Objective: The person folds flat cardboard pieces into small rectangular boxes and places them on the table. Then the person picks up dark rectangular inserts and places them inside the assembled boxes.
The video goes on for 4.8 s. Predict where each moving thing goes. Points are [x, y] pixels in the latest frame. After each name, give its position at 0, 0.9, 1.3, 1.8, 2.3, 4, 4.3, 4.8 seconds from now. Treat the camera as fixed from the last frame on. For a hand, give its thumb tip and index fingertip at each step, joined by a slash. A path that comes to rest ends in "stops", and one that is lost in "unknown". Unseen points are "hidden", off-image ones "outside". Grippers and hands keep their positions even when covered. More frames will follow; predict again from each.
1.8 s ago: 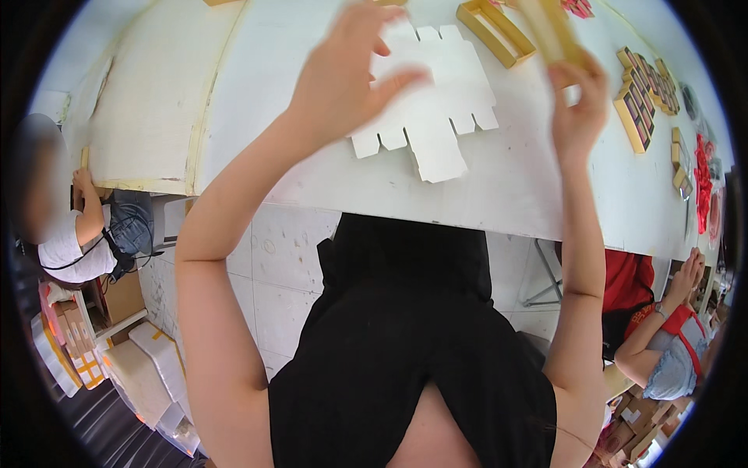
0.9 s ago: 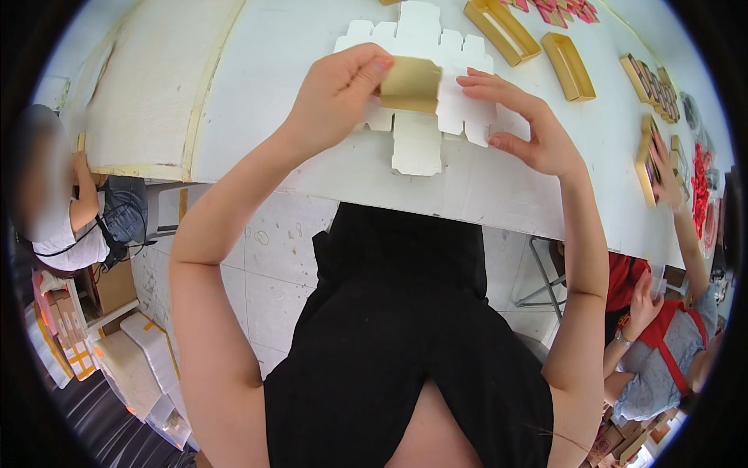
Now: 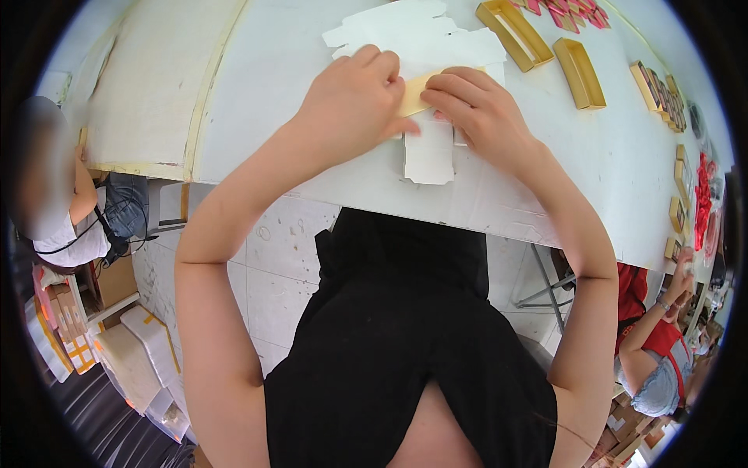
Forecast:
gold and white cardboard box blank: [418, 64] [422, 59] [424, 75] [434, 100] [436, 91] [422, 112] [433, 130] [442, 120]
left hand: [399, 110]/[397, 92] [397, 80]/[404, 55] [420, 12]/outside [449, 76]/[449, 70] [431, 64]/[441, 57] [394, 139]/[391, 117] [388, 154]/[394, 145] [414, 159]/[426, 145]
right hand: [443, 111]/[434, 98] [428, 77]/[429, 74] [468, 110]/[454, 49] [473, 150]/[470, 139] [451, 140]/[445, 127] [530, 126]/[499, 119] [486, 149]/[464, 144] [462, 168]/[464, 164]

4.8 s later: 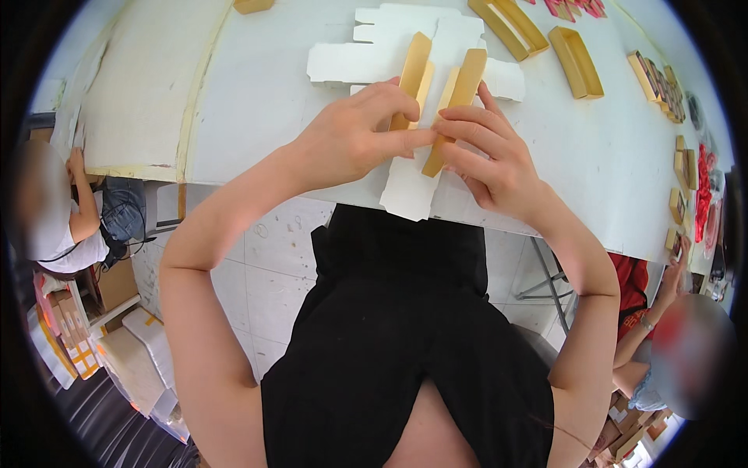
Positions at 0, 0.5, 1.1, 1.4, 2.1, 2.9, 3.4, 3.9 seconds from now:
gold and white cardboard box blank: [430, 111] [441, 107] [437, 100] [439, 87] [433, 84] [438, 73] [443, 93] [459, 70]
left hand: [402, 152]/[412, 138] [402, 182]/[424, 154] [414, 160]/[427, 145] [426, 126]/[435, 110] [441, 64]/[466, 72] [371, 69]/[396, 75] [387, 121]/[411, 112] [433, 115]/[437, 101]
right hand: [451, 160]/[453, 156] [463, 148]/[464, 146] [465, 146]/[463, 142] [482, 147]/[460, 109] [450, 146]/[449, 133] [505, 62]/[491, 54] [455, 136]/[467, 120] [467, 113]/[474, 115]

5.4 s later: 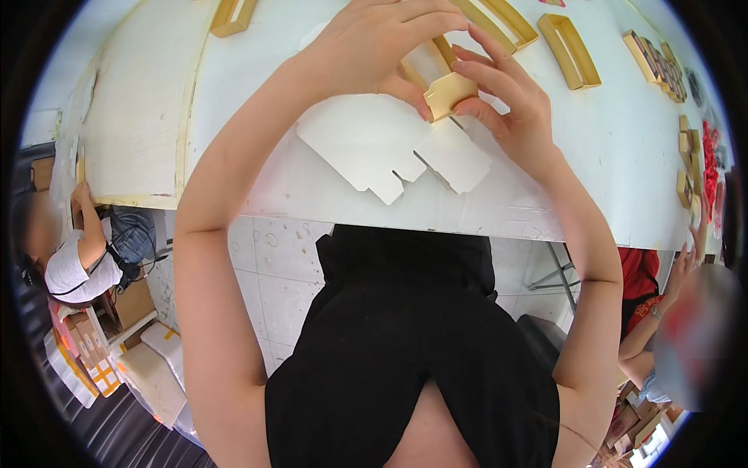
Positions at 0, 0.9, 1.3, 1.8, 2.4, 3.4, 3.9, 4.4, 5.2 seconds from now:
gold and white cardboard box blank: [428, 63] [424, 73] [425, 69] [462, 59] [550, 57] stops
gold and white cardboard box blank: [386, 129] [386, 129] [386, 129] [386, 129] [398, 98] [387, 87] [386, 82] [359, 69] [391, 91]
stack of flat white cardboard blanks: [386, 129] [386, 129] [386, 129] [386, 129] [394, 122] [377, 156] stops
left hand: [425, 81]/[468, 29] [425, 111]/[450, 56] [400, 87]/[431, 30] [418, 87]/[423, 9] [396, 176]/[401, 114] [379, 139]/[393, 119] [383, 136]/[378, 129] [356, 75]/[363, 69] [383, 56]/[371, 51]
right hand: [453, 104]/[449, 60] [419, 127]/[441, 114] [443, 126]/[458, 112] [485, 98]/[490, 95] [507, 114]/[499, 79] [453, 133]/[442, 115] [425, 131]/[419, 126] [391, 78]/[379, 69] [427, 121]/[425, 113]

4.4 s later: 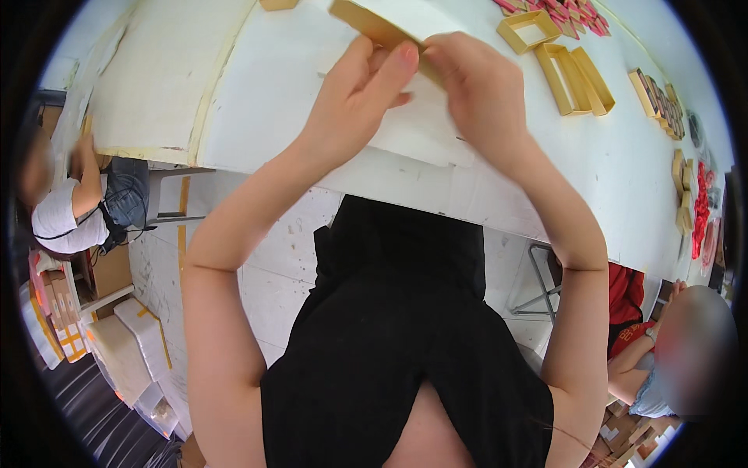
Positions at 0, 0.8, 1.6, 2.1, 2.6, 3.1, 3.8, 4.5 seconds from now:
gold and white cardboard box blank: [403, 56] [419, 88] [412, 79] [436, 82] [426, 114] [426, 109] [421, 97] [420, 78]
left hand: [411, 52]/[411, 54] [418, 56]/[409, 50] [429, 60]/[413, 55] [399, 80]/[400, 77] [380, 163]/[398, 153] [394, 141]/[401, 133] [403, 161]/[423, 134] [411, 110]/[411, 104]
right hand: [432, 67]/[423, 58] [450, 116]/[451, 108] [445, 83]/[431, 80] [488, 96]/[477, 80] [461, 165]/[462, 146] [446, 153]/[460, 136] [455, 141]/[436, 118] [465, 134]/[450, 90]

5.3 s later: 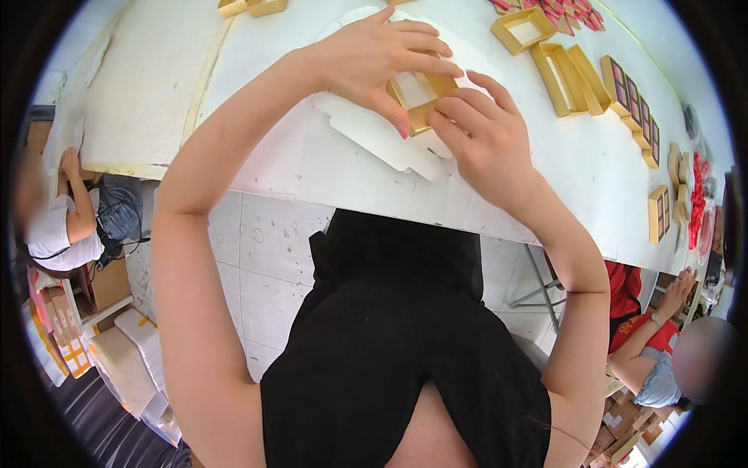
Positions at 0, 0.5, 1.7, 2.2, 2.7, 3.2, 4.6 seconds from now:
gold and white cardboard box blank: [415, 82] [416, 86] [409, 92] [414, 80] [414, 75] [390, 78] [396, 73]
left hand: [389, 136]/[455, 69] [402, 131]/[455, 63] [438, 72]/[444, 57] [398, 110]/[384, 96] [410, 114]/[394, 99] [418, 117]/[413, 118] [430, 107]/[432, 90]
right hand: [447, 127]/[441, 123] [419, 134]/[433, 130] [464, 115]/[461, 96] [450, 116]/[447, 109] [468, 89]/[466, 81] [462, 76]/[462, 68] [470, 57]/[474, 55]

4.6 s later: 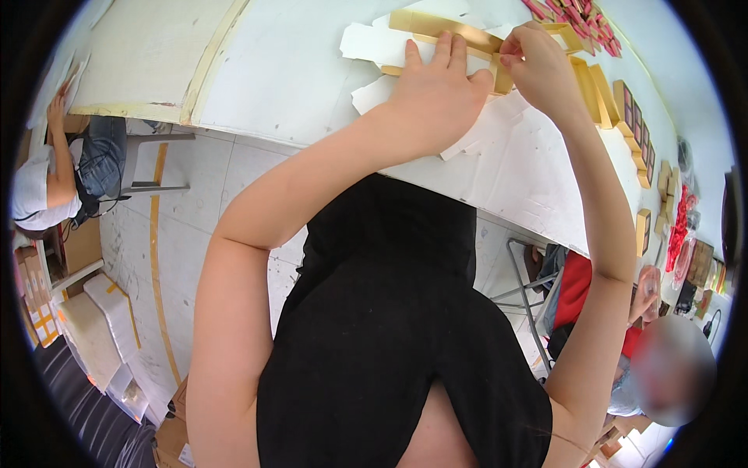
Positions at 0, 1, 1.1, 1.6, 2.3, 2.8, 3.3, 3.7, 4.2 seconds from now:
gold and white cardboard box blank: [432, 51] [458, 61] [458, 60] [464, 60] [454, 48] [458, 50] [452, 32] stops
left hand: [462, 90]/[466, 74] [438, 88]/[437, 79] [440, 90]/[438, 81] [449, 107]/[452, 102] [453, 94]/[457, 88] [460, 119]/[462, 96] [469, 66]/[453, 66] [455, 56]/[468, 36] [435, 84]/[452, 54]
right hand: [505, 53]/[508, 51] [530, 99]/[517, 68] [526, 102]/[513, 71] [505, 99]/[504, 93] [491, 103]/[479, 91] [491, 94]/[488, 91] [499, 95]/[487, 37] [482, 76]/[486, 53] [482, 81]/[473, 75]

